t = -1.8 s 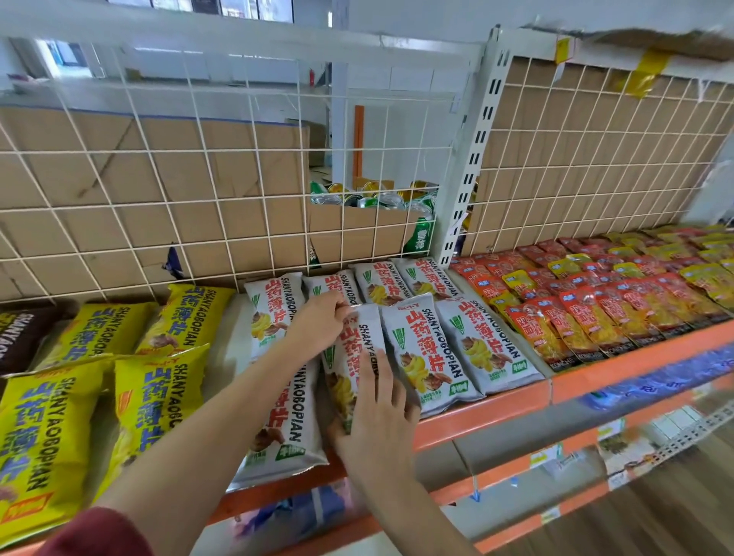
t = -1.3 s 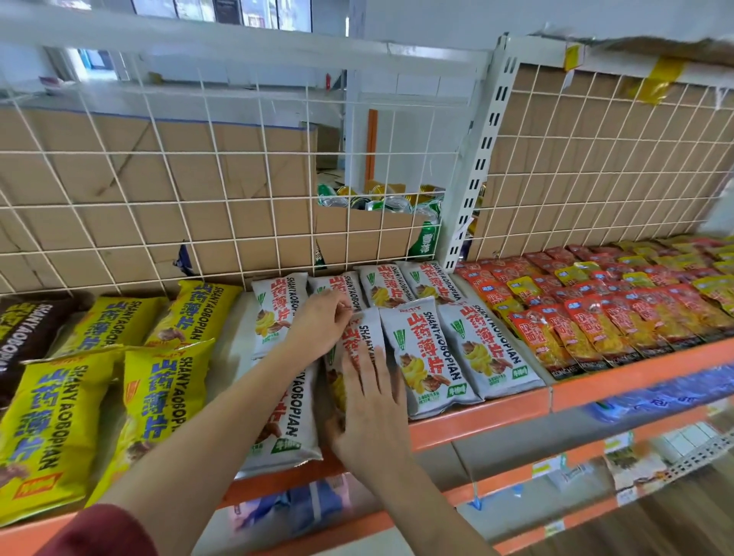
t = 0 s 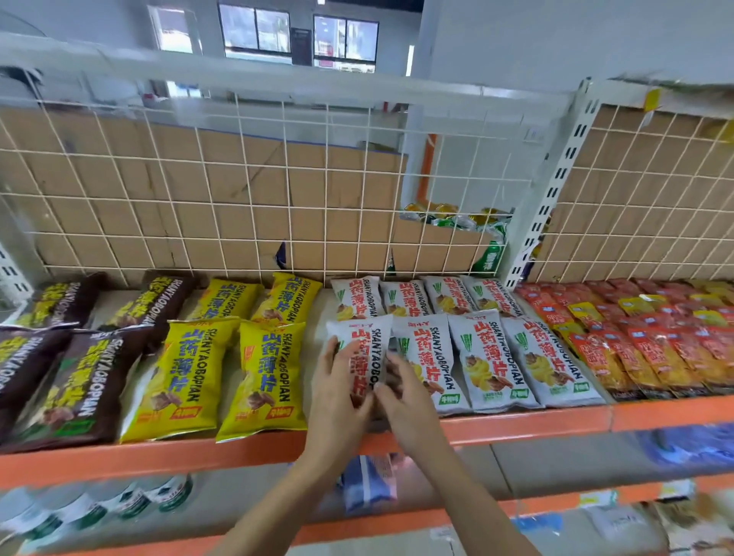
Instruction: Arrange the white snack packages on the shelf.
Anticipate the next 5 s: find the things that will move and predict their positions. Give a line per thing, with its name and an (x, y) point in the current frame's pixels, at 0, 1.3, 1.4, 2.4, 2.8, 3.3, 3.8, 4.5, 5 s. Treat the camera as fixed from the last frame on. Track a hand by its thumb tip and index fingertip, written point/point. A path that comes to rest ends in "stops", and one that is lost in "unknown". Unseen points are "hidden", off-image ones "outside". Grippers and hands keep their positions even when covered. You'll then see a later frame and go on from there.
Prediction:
left hand: (368, 385)/(358, 336) (401, 389)/(354, 336) (401, 390)/(353, 338) (481, 395)/(438, 352) (484, 393)/(446, 339) (418, 353)/(383, 318) (397, 372)/(356, 325) (374, 356)/(342, 320) (223, 337)/(217, 321)
right hand: (374, 381)/(376, 349) (366, 314)/(376, 317) (365, 314)/(369, 314) (412, 317)/(418, 321) (409, 316)/(418, 321) (464, 295)/(461, 288) (522, 362)/(538, 324) (496, 343)/(505, 308) (353, 326)/(360, 295)

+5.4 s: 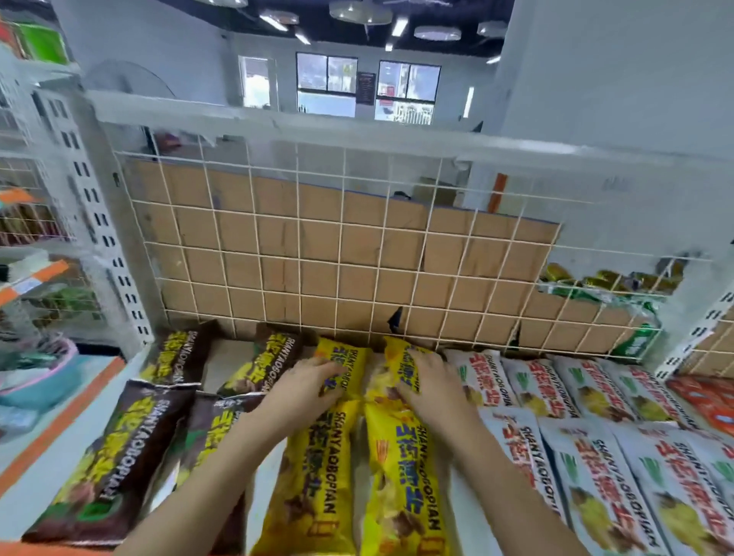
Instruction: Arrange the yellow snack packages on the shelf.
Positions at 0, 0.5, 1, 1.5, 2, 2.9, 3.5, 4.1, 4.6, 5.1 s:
yellow snack package: (404, 481) (404, 481) (404, 481) (404, 481) (404, 481) (404, 490) (412, 468) (408, 467) (403, 472) (417, 489)
yellow snack package: (314, 481) (314, 481) (314, 481) (314, 481) (314, 481) (314, 481) (314, 481) (314, 481) (314, 481) (331, 479)
left hand: (343, 385)/(346, 364) (356, 383)/(360, 344) (359, 363)/(354, 332) (364, 369)/(361, 337) (362, 356)/(363, 334) (395, 396)/(399, 391) (392, 385)/(404, 390) (381, 385)/(396, 388) (350, 391)/(355, 384) (362, 486)/(343, 426)
right hand: (394, 377)/(409, 345) (369, 383)/(384, 337) (370, 377)/(381, 338) (373, 380)/(379, 342) (371, 374)/(378, 338) (397, 469)/(411, 407) (374, 492)/(410, 425) (368, 519)/(421, 441) (384, 483)/(413, 422) (354, 398)/(354, 394)

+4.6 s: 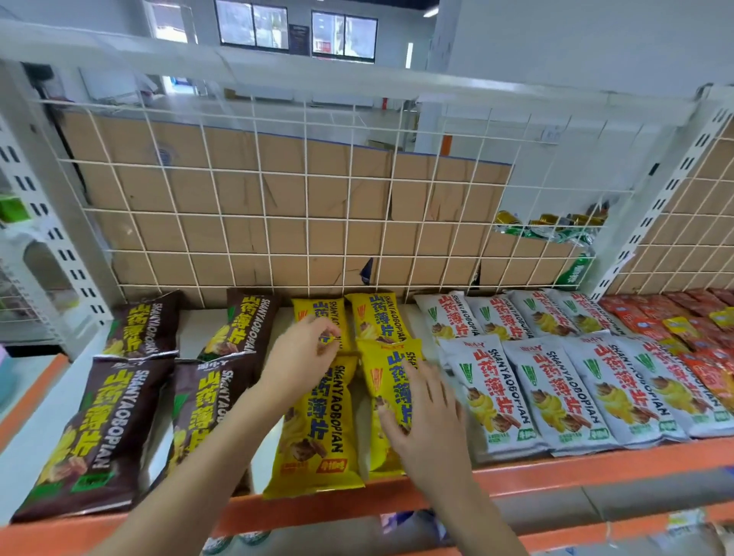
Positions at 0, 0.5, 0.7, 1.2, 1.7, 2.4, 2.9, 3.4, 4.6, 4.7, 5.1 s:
yellow snack package: (393, 401) (407, 413) (407, 413) (407, 413) (407, 413) (405, 404) (399, 400) (397, 401) (412, 403) stops
yellow snack package: (318, 426) (323, 417) (321, 419) (319, 411) (322, 413) (324, 406) (323, 405) (322, 405) (342, 414) stops
left hand: (335, 338)/(339, 332) (358, 417)/(332, 371) (359, 422)/(330, 369) (371, 449)/(339, 376) (371, 457)/(342, 380) (366, 422)/(340, 372) (363, 417)/(346, 367) (364, 420)/(351, 378) (357, 337)/(355, 339) (356, 337)/(354, 342) (346, 332)/(344, 343)
right hand: (380, 408)/(398, 357) (339, 345)/(338, 343) (329, 348)/(330, 349) (332, 335)/(336, 342) (334, 337)/(335, 344) (387, 361)/(396, 328) (377, 388)/(405, 339) (378, 387)/(406, 336) (287, 412)/(367, 358) (285, 432)/(373, 365) (286, 439)/(359, 364)

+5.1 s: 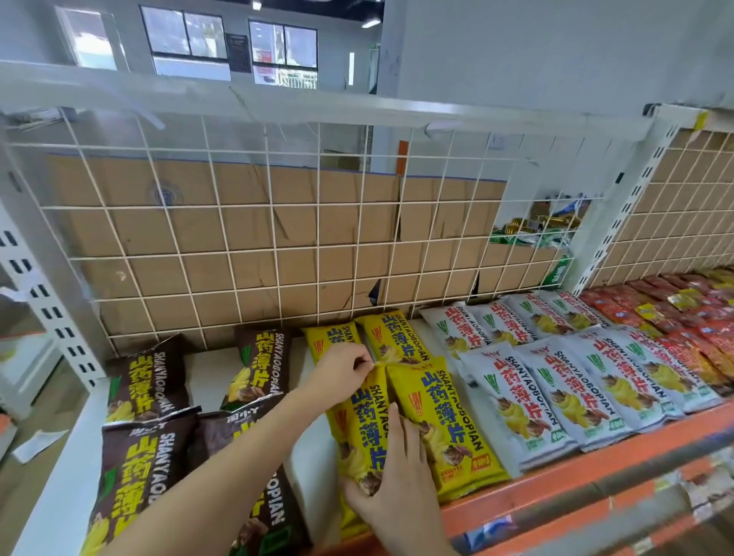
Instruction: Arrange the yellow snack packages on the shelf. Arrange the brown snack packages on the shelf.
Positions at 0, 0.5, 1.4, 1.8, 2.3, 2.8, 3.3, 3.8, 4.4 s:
yellow snack package: (362, 438) (365, 436) (384, 430) stops
brown snack package: (148, 382) (148, 382) (151, 378) (164, 381) (171, 385) (171, 383) (163, 384) (150, 384) (150, 384)
brown snack package: (259, 367) (259, 367) (257, 362) (248, 369) (245, 368) (243, 368) (238, 367) (241, 361) (241, 361)
left hand: (368, 359)/(368, 370) (362, 355)/(363, 359) (188, 384)/(164, 338) (206, 403)/(186, 339) (208, 405)/(186, 339) (202, 381)/(171, 338) (173, 358)/(177, 351) (218, 401)/(218, 400) (222, 402)/(231, 404)
right hand: (347, 485)/(396, 392) (338, 481)/(382, 419) (223, 375)/(244, 328) (213, 384)/(231, 332) (208, 376)/(228, 328) (201, 375)/(225, 327) (228, 371)/(252, 332) (200, 493)/(241, 404) (211, 522)/(251, 425)

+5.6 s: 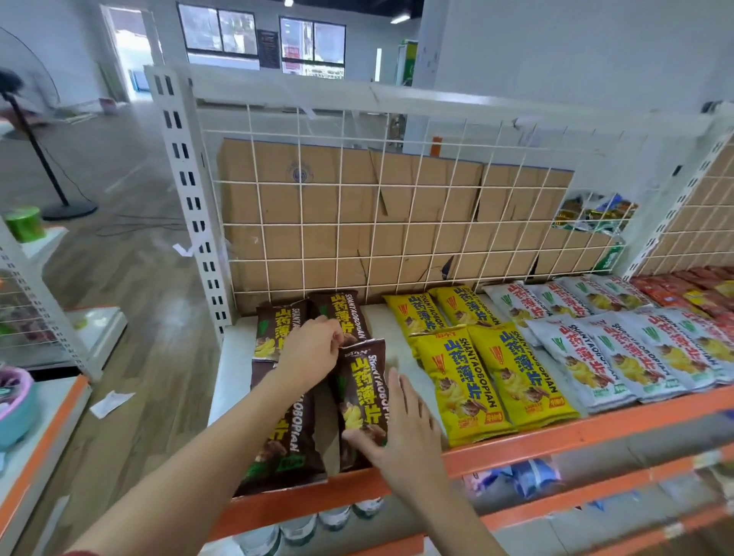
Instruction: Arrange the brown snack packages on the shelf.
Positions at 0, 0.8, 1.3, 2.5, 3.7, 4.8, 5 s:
brown snack package: (282, 433) (282, 433) (282, 433) (282, 433) (292, 414) (296, 405) (297, 407)
left hand: (333, 336)/(341, 336) (355, 334)/(352, 337) (353, 340)/(349, 342) (319, 327)/(321, 327) (314, 408)/(265, 354) (336, 435)/(277, 370) (339, 438)/(279, 372)
right hand: (345, 429)/(394, 358) (342, 435)/(379, 360) (336, 436)/(377, 364) (341, 423)/(379, 359) (294, 348)/(299, 349) (304, 338)/(304, 343) (303, 339)/(305, 341)

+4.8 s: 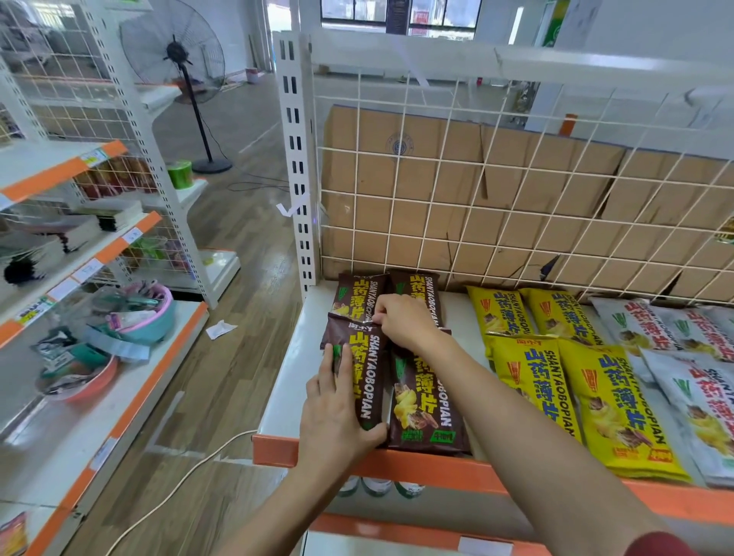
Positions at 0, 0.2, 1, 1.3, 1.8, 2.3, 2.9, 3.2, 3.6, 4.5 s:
left hand: (388, 412)/(345, 336) (391, 415)/(346, 338) (395, 395)/(386, 335) (392, 389)/(382, 328) (350, 374)/(351, 328) (457, 418)/(439, 368) (682, 502)/(661, 437) outside outside outside
right hand: (376, 312)/(375, 317) (375, 312)/(377, 315) (375, 309)/(381, 312) (406, 325)/(417, 311) (509, 408)/(522, 377) outside outside outside outside outside

